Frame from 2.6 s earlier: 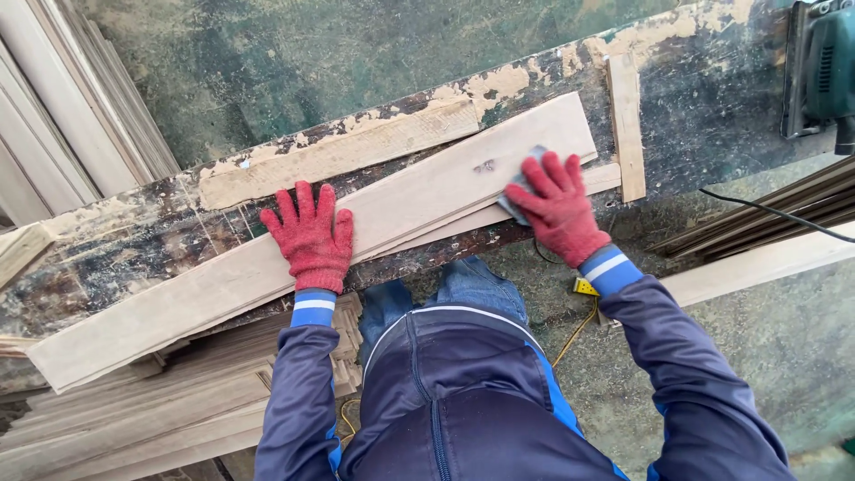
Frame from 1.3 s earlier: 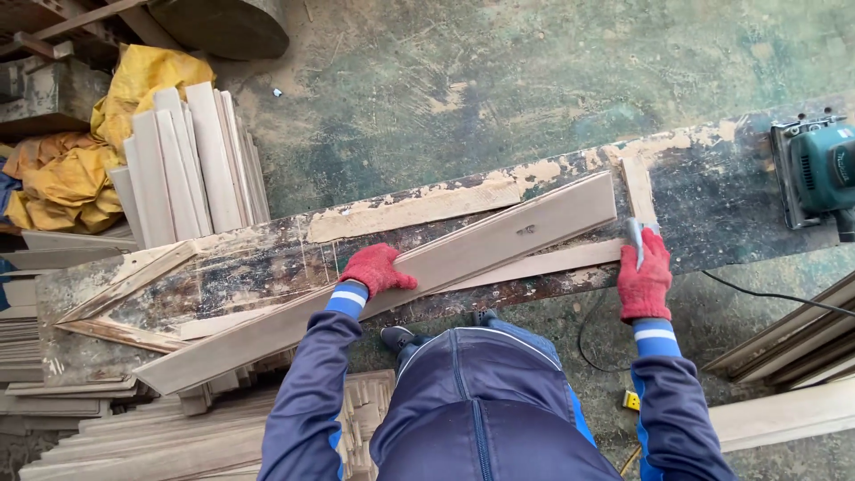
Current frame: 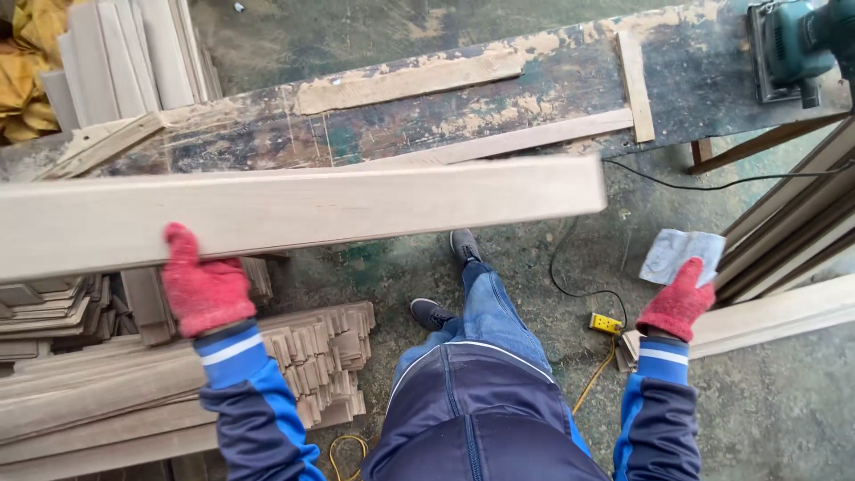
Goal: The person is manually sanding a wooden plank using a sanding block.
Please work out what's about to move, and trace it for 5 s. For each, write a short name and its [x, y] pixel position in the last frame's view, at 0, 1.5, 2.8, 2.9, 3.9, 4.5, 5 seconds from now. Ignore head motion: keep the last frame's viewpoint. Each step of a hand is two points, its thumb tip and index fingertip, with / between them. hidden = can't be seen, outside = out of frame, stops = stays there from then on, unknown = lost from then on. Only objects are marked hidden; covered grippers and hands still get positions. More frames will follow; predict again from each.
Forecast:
long pale wooden plank: [247, 214] [421, 202] [299, 206] [289, 207] [253, 205] [262, 205] [273, 201]
gray-blue sanding block: [681, 257] [574, 142] [230, 255] [205, 267] [179, 269] [209, 255] [233, 242]
left hand: [170, 234]/[181, 228] [360, 239]/[374, 263] [196, 267]/[193, 257] [191, 266]/[190, 256] [169, 264]/[180, 264] [168, 262]/[181, 256] [165, 264]/[177, 253]
right hand: [700, 262]/[691, 263] [583, 146]/[581, 133] [233, 287]/[229, 259] [208, 296]/[202, 269] [184, 299]/[171, 275] [216, 286]/[198, 264] [236, 271]/[229, 249]

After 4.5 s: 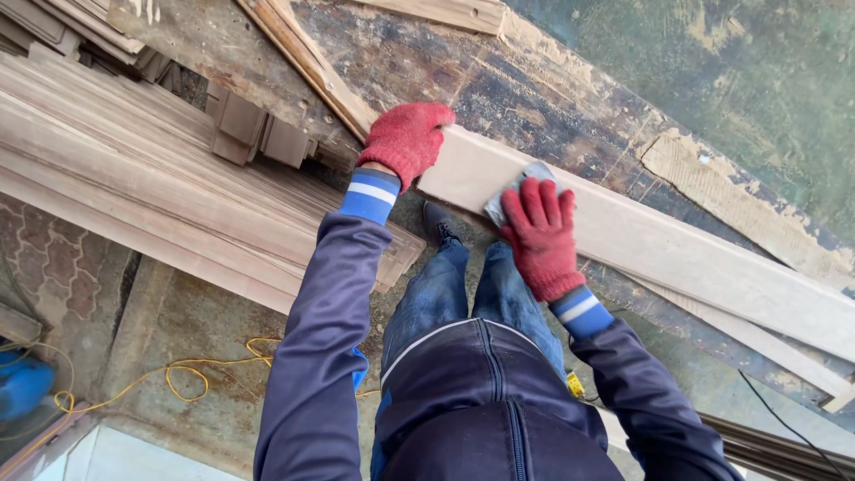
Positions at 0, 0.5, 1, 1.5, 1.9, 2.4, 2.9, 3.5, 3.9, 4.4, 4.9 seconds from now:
long pale wooden plank: [675, 251] [672, 244] [669, 246] [662, 240] [717, 255] [721, 270] [724, 269] [712, 264] stops
gray-blue sanding block: [521, 195] [558, 207] [453, 167] [527, 200] [608, 225] [722, 279] [688, 264] [695, 272] [635, 240] [587, 226] [739, 282]
left hand: [437, 127]/[447, 124] [436, 130]/[448, 117] [437, 128]/[444, 118] [438, 126]/[446, 116] [447, 136]/[454, 124] [607, 180]/[594, 140] [603, 179]/[587, 141] [601, 177]/[584, 141] [597, 177]/[583, 139] [591, 173]/[586, 135] [598, 175]/[588, 139]
right hand: [494, 230]/[502, 194] [533, 239]/[545, 209] [434, 194]/[428, 172] [514, 221]/[515, 202] [593, 246]/[595, 222] [699, 300]/[715, 273] [668, 290]/[676, 257] [676, 296]/[682, 263] [620, 271]/[622, 234] [563, 259]/[574, 220] [712, 301]/[725, 272]

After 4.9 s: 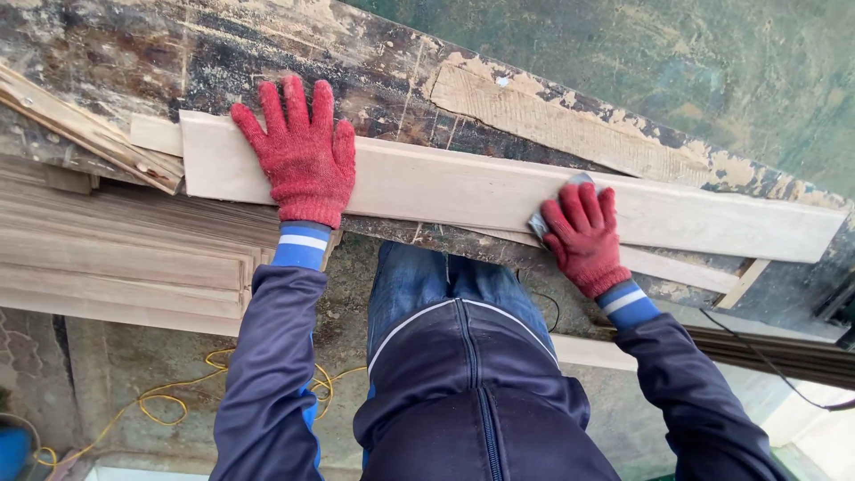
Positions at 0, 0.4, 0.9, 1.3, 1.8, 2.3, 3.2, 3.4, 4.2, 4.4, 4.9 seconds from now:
long pale wooden plank: [514, 195] [541, 196] [530, 191] [533, 197] [514, 198] [516, 195] [536, 187] [536, 189] [570, 190] [566, 188] [550, 187]
gray-blue sanding block: [561, 208] [432, 189] [660, 229] [566, 208] [694, 230] [646, 220] [721, 224] [730, 222] [769, 226] [805, 235] [701, 211]
left hand: [349, 123]/[323, 83] [355, 123]/[328, 81] [476, 115]/[455, 73] [530, 145]/[510, 100] [525, 145]/[506, 104] [522, 138]/[507, 99] [574, 143]/[562, 99] [574, 146]/[561, 103] [587, 143]/[588, 102] [590, 144]/[584, 102] [581, 143]/[564, 100]
right hand: [539, 234]/[546, 200] [421, 225]/[408, 191] [640, 252]/[651, 219] [550, 238]/[554, 203] [677, 253]/[683, 220] [630, 248]/[634, 214] [697, 244]/[708, 214] [703, 245]/[713, 217] [742, 246]/[762, 216] [779, 249]/[802, 222] [669, 229]/[699, 193]

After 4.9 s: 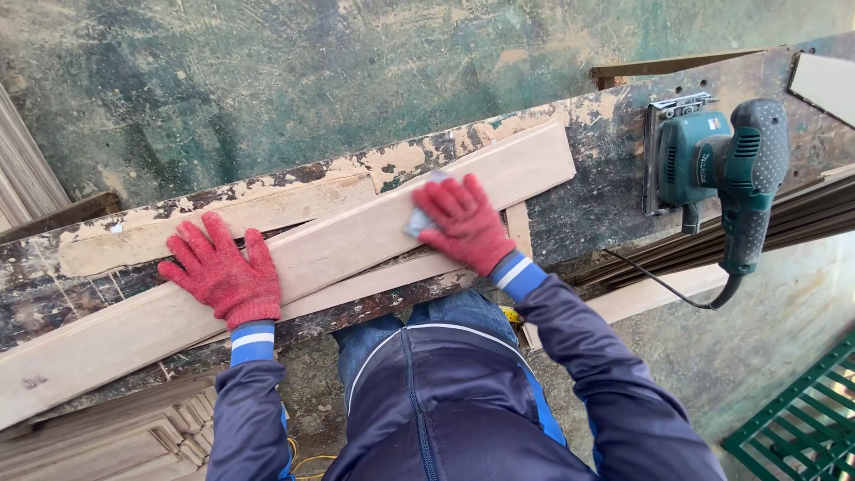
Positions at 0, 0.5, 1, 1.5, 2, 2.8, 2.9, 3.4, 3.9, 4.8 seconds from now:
long pale wooden plank: [287, 263] [281, 263] [277, 265] [288, 261] [274, 270] [271, 281] [279, 285] [230, 320] [181, 334] [157, 350]
gray-blue sanding block: [430, 207] [445, 188] [479, 188] [548, 142] [430, 178] [393, 226] [417, 225] [167, 322] [223, 319] [166, 335]
left hand: [257, 229]/[208, 213] [256, 228]/[208, 211] [255, 226]/[210, 208] [251, 230]/[206, 212] [250, 236]/[202, 218] [188, 285]/[121, 286] [106, 327]/[58, 327] [4, 380]/outside outside outside
right hand: [415, 239]/[411, 196] [426, 203]/[437, 159] [460, 189]/[494, 157] [544, 139]/[585, 132] [417, 188]/[433, 152] [388, 239]/[383, 192] [413, 232]/[410, 187] [178, 338]/[144, 309] [227, 339]/[213, 305] [177, 356]/[154, 326]

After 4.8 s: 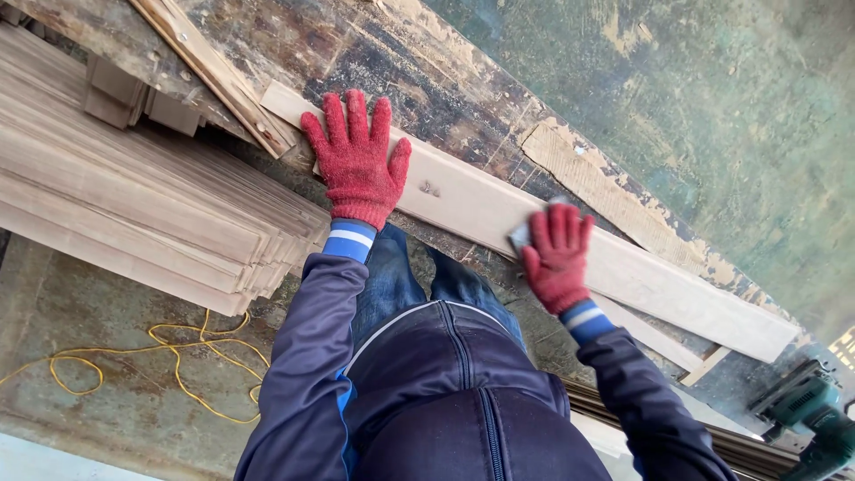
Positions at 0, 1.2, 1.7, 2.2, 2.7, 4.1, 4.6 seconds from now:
long pale wooden plank: [561, 243] [560, 235] [535, 241] [552, 241] [590, 242] [607, 252] [618, 261]
gray-blue sanding block: [538, 228] [438, 184] [328, 150] [325, 117] [362, 155] [568, 239] [568, 235]
left hand: [407, 143]/[383, 103] [343, 154]/[311, 149] [317, 149]/[325, 161] [329, 153]/[337, 165] [330, 154]/[334, 159] [337, 165]/[337, 159] [339, 157]/[339, 158]
right hand: [519, 248]/[533, 213] [431, 220]/[427, 174] [322, 184]/[314, 139] [316, 147]/[305, 97] [352, 170]/[339, 128] [559, 240]/[588, 216] [554, 236]/[581, 210]

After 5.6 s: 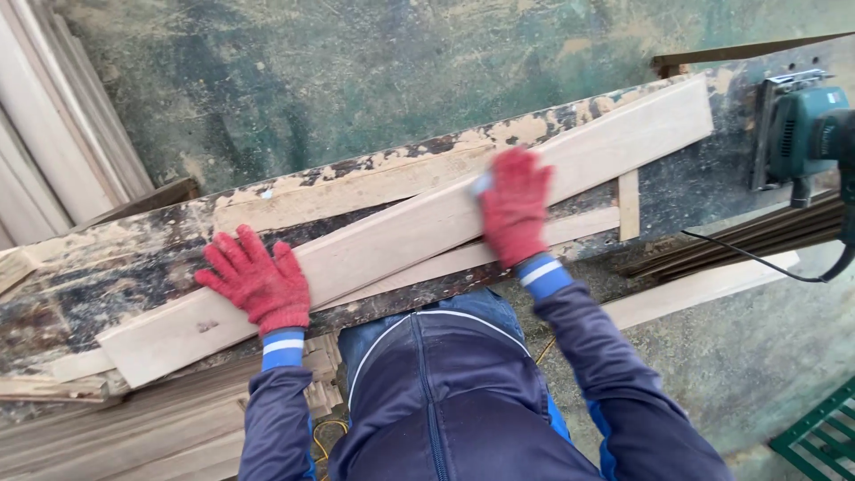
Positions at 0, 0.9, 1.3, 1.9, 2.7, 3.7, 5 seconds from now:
long pale wooden plank: [427, 224] [397, 256] [411, 249] [419, 246] [411, 250] [370, 272] [395, 280]
gray-blue sanding block: [497, 182] [462, 220] [477, 211] [481, 222] [541, 197] [491, 238] [610, 169]
left hand: [285, 242]/[244, 226] [250, 276]/[221, 260] [371, 238]/[325, 212] [374, 236]/[334, 210] [365, 238]/[326, 210] [349, 246]/[315, 223] [469, 230]/[432, 208]
right hand: [482, 190]/[497, 152] [442, 232]/[451, 189] [462, 230]/[462, 192] [464, 242]/[466, 204] [522, 205]/[536, 169] [487, 268]/[475, 235] [595, 188]/[602, 148]

